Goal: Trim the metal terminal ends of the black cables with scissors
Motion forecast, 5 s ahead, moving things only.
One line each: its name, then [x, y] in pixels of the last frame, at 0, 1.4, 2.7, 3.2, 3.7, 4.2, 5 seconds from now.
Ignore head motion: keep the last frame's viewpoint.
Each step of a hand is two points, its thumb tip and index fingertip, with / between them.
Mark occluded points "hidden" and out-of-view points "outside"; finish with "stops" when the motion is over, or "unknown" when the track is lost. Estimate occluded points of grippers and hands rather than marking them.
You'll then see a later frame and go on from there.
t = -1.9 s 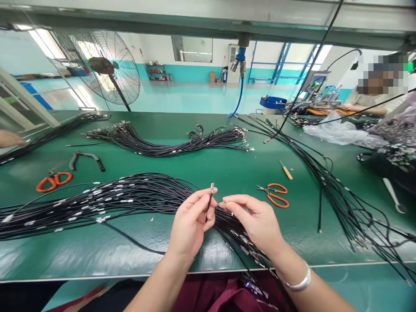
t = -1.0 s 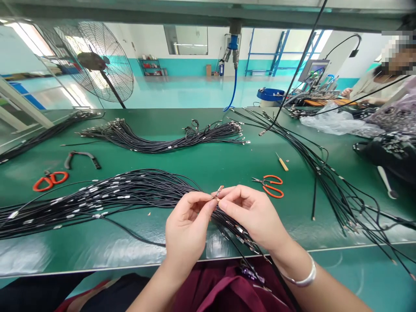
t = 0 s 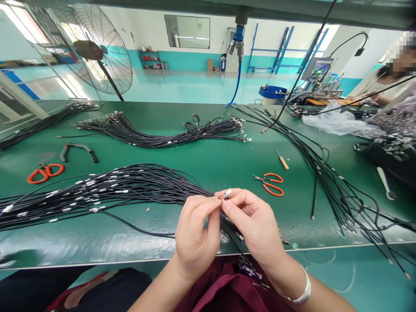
black cable with metal terminal: [222, 198] [224, 197] [217, 197] [217, 197] [212, 196] [204, 196] [203, 195]
left hand: [215, 209]/[225, 205] [222, 200]/[221, 204] [215, 199]/[215, 211] [213, 197]/[217, 213] [209, 196]/[209, 210] [208, 203]/[197, 206] [207, 198]/[206, 209]
right hand: [223, 203]/[227, 212] [228, 204]/[228, 208] [221, 199]/[227, 205] [220, 199]/[222, 204] [215, 198]/[216, 200] [207, 194]/[209, 198] [207, 194]/[206, 195]

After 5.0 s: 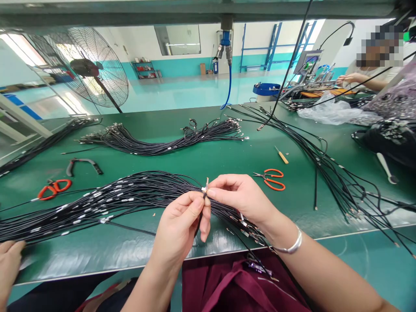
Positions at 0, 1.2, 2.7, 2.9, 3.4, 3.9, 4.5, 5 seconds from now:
black cable with metal terminal: [205, 195] [227, 198] [251, 194] [235, 185] [228, 181] [245, 192] hidden hidden
large bundle of black cables with white labels: [127, 193] [127, 193] [127, 193] [127, 193] [127, 193] [127, 193] [142, 189] [141, 188]
white twist tie: hidden [261, 202] hidden hidden [270, 157] [277, 155] stops
left hand: [208, 197]/[208, 208] [227, 207]/[229, 202] [246, 200]/[256, 194] [237, 191]/[237, 184] [230, 185]/[232, 183] [243, 197]/[250, 191] [242, 227]/[243, 199] [229, 213]/[229, 193]
right hand: [208, 194]/[208, 194] [235, 182]/[228, 183] [253, 191]/[259, 200] [264, 175]/[255, 180] [274, 157]/[270, 158] [254, 188]/[253, 194] [266, 205]/[265, 212] [308, 240]/[299, 245]

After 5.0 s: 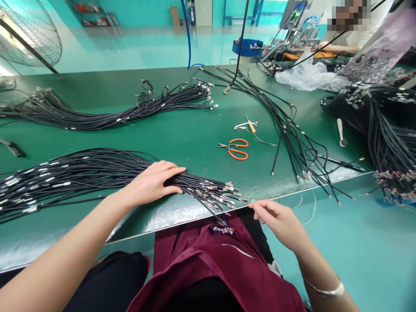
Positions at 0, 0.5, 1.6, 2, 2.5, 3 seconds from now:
large bundle of black cables with white labels: [84, 173] [85, 169] [81, 173] [76, 175] [80, 176] [84, 175]
left hand: [182, 191]/[186, 170] [182, 188]/[185, 170] [185, 170]/[186, 171] [187, 184]/[186, 176] [187, 169]/[186, 169] [186, 166]/[186, 167]
right hand: [254, 207]/[249, 211] [230, 184]/[226, 184] [252, 185]/[246, 181] [209, 186]/[209, 180] [217, 162]/[217, 159] [238, 165]/[236, 164]

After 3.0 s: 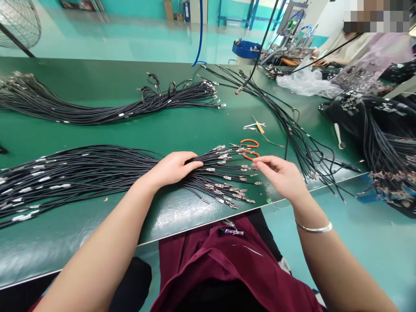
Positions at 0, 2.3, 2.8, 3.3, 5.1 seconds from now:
large bundle of black cables with white labels: [88, 173] outside stops
left hand: [204, 164]/[200, 166] [121, 253]/[129, 233] [114, 239]/[121, 222] [37, 207]/[13, 180] unknown

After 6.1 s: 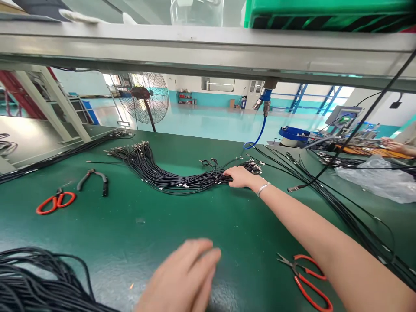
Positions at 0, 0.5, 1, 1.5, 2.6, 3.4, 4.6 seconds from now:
bunch of coiled black cables: [210, 164] [210, 164] [210, 164] [191, 186] [187, 218] [162, 209] [141, 212]
left hand: [209, 251]/[219, 239] [202, 191]/[201, 190] [187, 167]/[185, 166] [197, 191]/[197, 189] [192, 215]/[191, 220] [177, 205]/[177, 207] [174, 194]/[180, 192]
right hand: [225, 182]/[224, 177] [224, 175]/[225, 175] [210, 186]/[209, 184] [208, 170]/[208, 171] [195, 169]/[195, 170] [194, 166]/[194, 169] [207, 188]/[206, 187]

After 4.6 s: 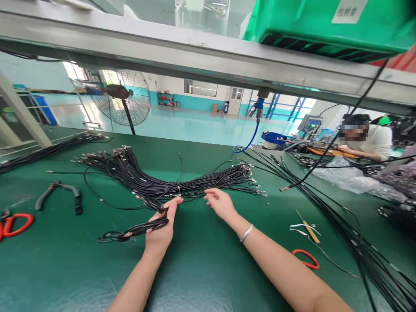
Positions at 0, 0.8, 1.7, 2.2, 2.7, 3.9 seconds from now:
bunch of coiled black cables: [140, 227] [135, 227] [176, 225] [168, 168] [141, 106] hidden
left hand: [176, 203]/[181, 200] [171, 201]/[176, 196] [185, 220]/[189, 214] [182, 170]/[181, 169] [172, 124]/[172, 137] [189, 252]/[189, 211]
right hand: [207, 193]/[206, 192] [215, 168]/[217, 168] [202, 159]/[202, 163] [200, 177]/[194, 163] [169, 187]/[169, 164] unknown

